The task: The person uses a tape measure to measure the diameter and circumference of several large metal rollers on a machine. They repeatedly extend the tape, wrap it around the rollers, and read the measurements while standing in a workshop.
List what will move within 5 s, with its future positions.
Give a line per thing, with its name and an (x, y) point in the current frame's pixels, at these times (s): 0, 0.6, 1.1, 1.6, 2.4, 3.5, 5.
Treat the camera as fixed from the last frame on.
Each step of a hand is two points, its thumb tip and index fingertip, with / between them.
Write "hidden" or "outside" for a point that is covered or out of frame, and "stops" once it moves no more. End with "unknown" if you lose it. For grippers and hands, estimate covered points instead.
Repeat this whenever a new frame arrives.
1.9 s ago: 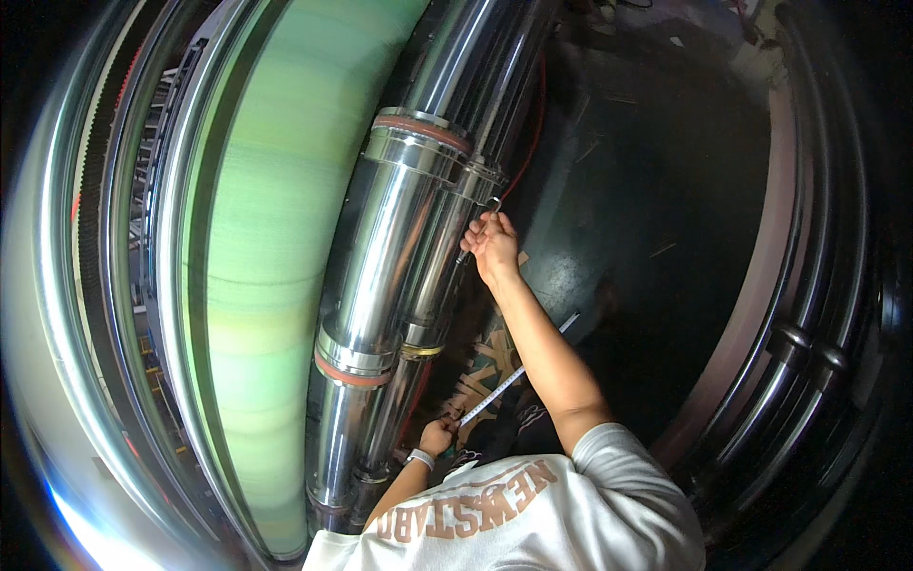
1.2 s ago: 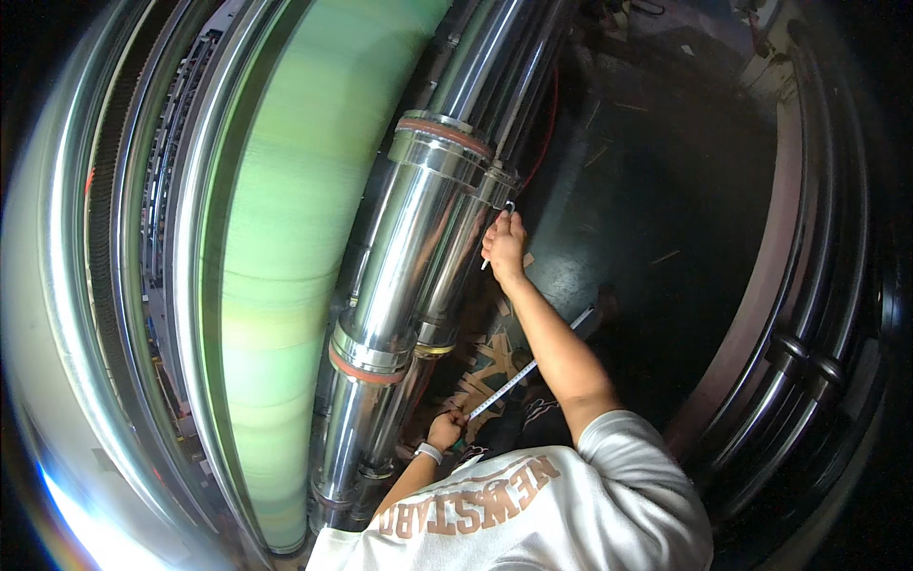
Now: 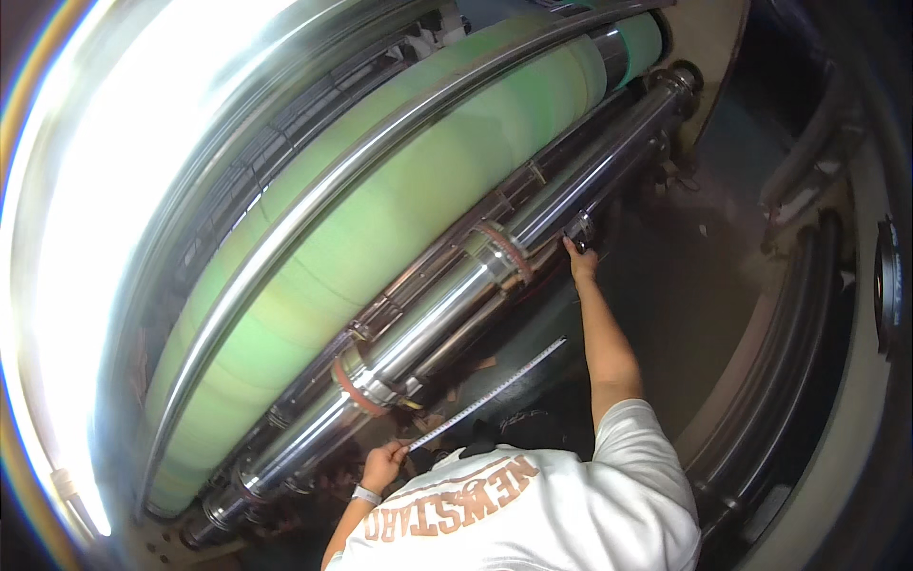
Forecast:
green tape measure with white blade: (398, 454) (460, 393) (472, 357) (470, 356) (400, 406) stops
metal hex key: (582, 250) (604, 252) (599, 246) (591, 262) (596, 248) (603, 237) (599, 232)
small steel collar: (578, 228) (588, 219) (585, 219) (589, 217) (594, 201) (605, 193) (600, 187)
left hand: (408, 450)/(406, 451) (467, 384)/(459, 392) (478, 349)/(472, 355) (476, 348)/(467, 355) (404, 401)/(401, 400) (405, 399)/(399, 396) (401, 398)/(390, 394)
right hand: (563, 237)/(578, 250) (590, 241)/(591, 248) (590, 234)/(588, 245) (591, 229)/(589, 242) (599, 210)/(600, 231) (606, 201)/(601, 222) (602, 197)/(598, 216)

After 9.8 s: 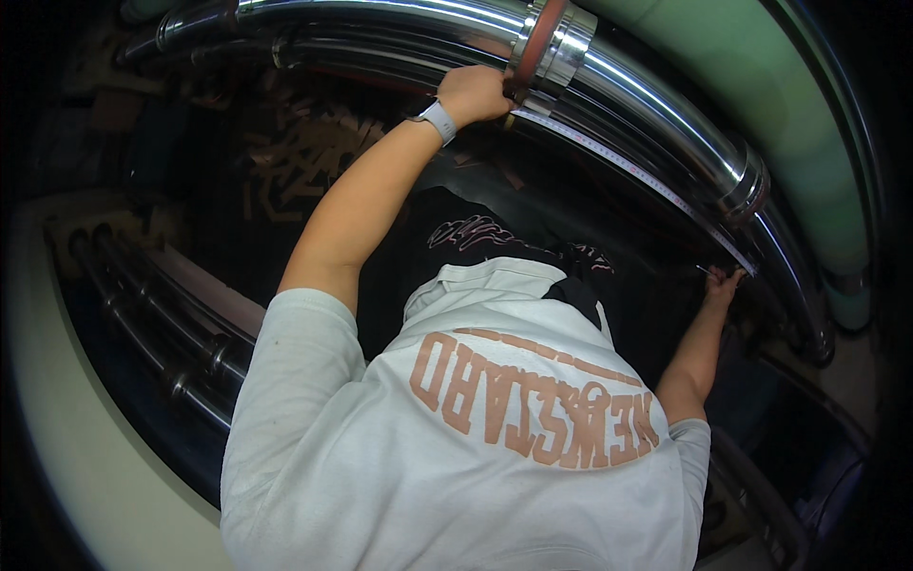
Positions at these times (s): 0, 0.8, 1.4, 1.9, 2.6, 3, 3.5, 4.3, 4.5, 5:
green tape measure with white blade: (506, 106) (485, 108) (486, 109) (513, 115) (519, 121) (496, 138) (402, 191) (421, 215) (417, 216) (429, 199)
metal hex key: (710, 271) (728, 286) (742, 290) (751, 293) (750, 308) (739, 314) (725, 271) (743, 267) (741, 270) (712, 279)
left hand: (509, 104)/(499, 87) (493, 109)/(490, 96) (498, 111)/(481, 96) (516, 111)/(500, 104) (521, 114)/(505, 104) (514, 144)/(491, 131) (437, 182)/(400, 183) (457, 212)/(416, 214) (454, 215)/(411, 214) (462, 202)/(426, 197)
right hand: (744, 266)/(723, 263) (734, 285)/(726, 283) (744, 277)/(745, 275) (758, 284)/(756, 287) (761, 299)/(757, 297) (747, 306)/(747, 301) (727, 277)/(727, 275) (732, 274)/(743, 280) (731, 275)/(739, 284) (719, 274)/(711, 278)

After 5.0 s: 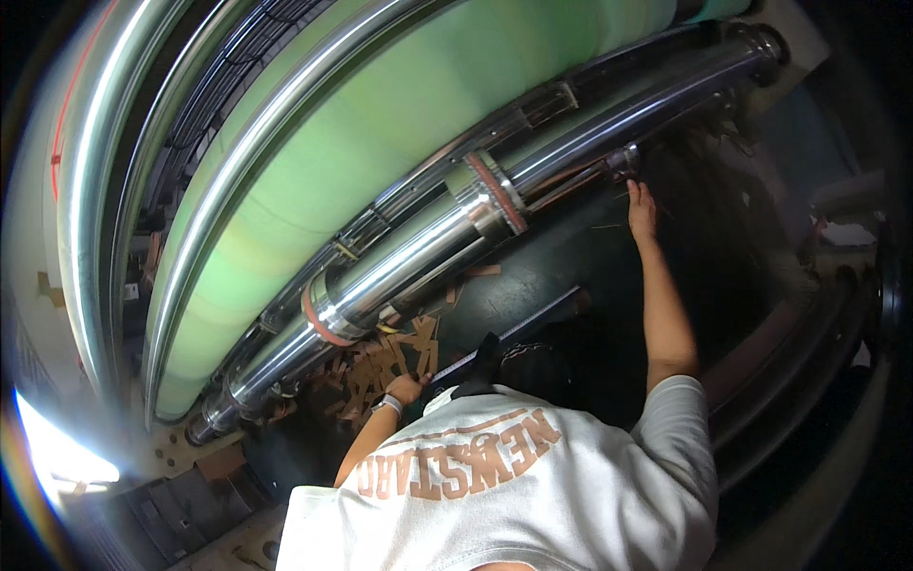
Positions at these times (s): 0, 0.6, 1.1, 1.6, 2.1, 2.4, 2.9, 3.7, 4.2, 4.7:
green tape measure with white blade: (417, 388) (406, 367) (413, 370) (410, 386) (414, 385) (415, 389) (413, 395) (409, 374) (405, 375) (401, 375)
metal hex key: (631, 186) (598, 213) (517, 239) (515, 238) (510, 243) (514, 243) (519, 239) (472, 262) (491, 267) (523, 221)
left hand: (431, 373)/(418, 385) (415, 358)/(407, 360) (418, 363)/(413, 369) (417, 378)/(412, 386) (423, 385)/(416, 374) (426, 387)/(406, 370) (424, 394)/(403, 372) (420, 372)/(402, 356) (418, 390)/(400, 379) (411, 368)/(402, 358)
right hand: (626, 179)/(632, 181) (600, 223)/(594, 228) (519, 247)/(514, 256) (525, 246)/(520, 251) (520, 250)/(516, 257) (524, 248)/(519, 256) (530, 237)/(529, 247) (483, 248)/(483, 249) (502, 246)/(498, 247) (516, 225)/(520, 219)

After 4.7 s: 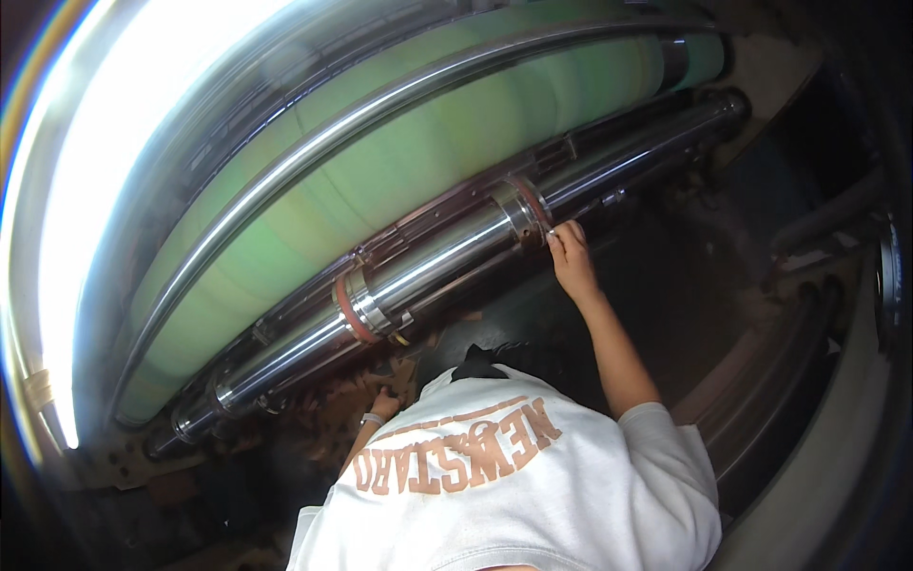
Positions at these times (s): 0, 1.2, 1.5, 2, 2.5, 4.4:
green tape measure with white blade: (391, 404) (394, 395) (428, 397) (513, 341) (586, 256) hidden
metal hex key: (552, 234) (616, 151) (659, 156) (618, 138) (608, 137) (592, 136)
large steel collar with red ring: (524, 210) (605, 164) (623, 163) (621, 162) (610, 167) (610, 167)
left hand: (402, 396)/(392, 388) (404, 399)/(392, 390) (440, 376)/(429, 362) (529, 317)/(528, 304) (606, 214)/(597, 205) (616, 187)/(595, 142)
right hand: (546, 237)/(549, 233) (614, 155)/(616, 141) (646, 150)/(651, 139) (618, 141)/(611, 130) (610, 140)/(605, 131) (597, 140)/(595, 135)

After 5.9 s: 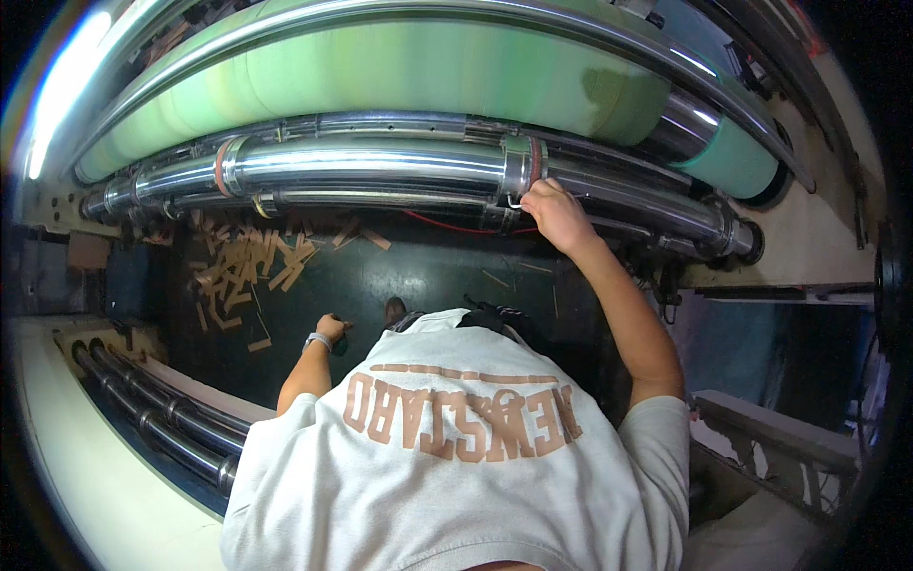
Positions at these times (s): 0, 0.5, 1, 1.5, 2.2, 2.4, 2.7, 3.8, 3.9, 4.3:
green tape measure with white blade: (340, 343) (344, 310) (310, 315) (322, 299) (313, 332) (335, 323) (360, 325) (366, 341) (351, 346) (305, 349)
metal hex key: (516, 203) (522, 199) (516, 205) (510, 214) (479, 171) (483, 167) (492, 162) (522, 181) (509, 157) (330, 210)
left hand: (352, 324)/(340, 320) (361, 293)/(349, 285) (335, 298)/(328, 293) (339, 286)/(333, 279) (326, 312)/(316, 311) (346, 307)/(339, 307) (370, 308)/(362, 307) (369, 321)/(361, 324) (355, 325)/(347, 328) (304, 330)/(300, 335)
right hand: (527, 209)/(532, 205) (529, 203)/(538, 183) (534, 216)/(557, 215) (514, 217)/(500, 232) (473, 174)/(488, 200) (477, 169)/(503, 170) (485, 167)/(511, 161) (516, 185)/(511, 197) (514, 181)/(509, 192) (341, 209)/(336, 209)

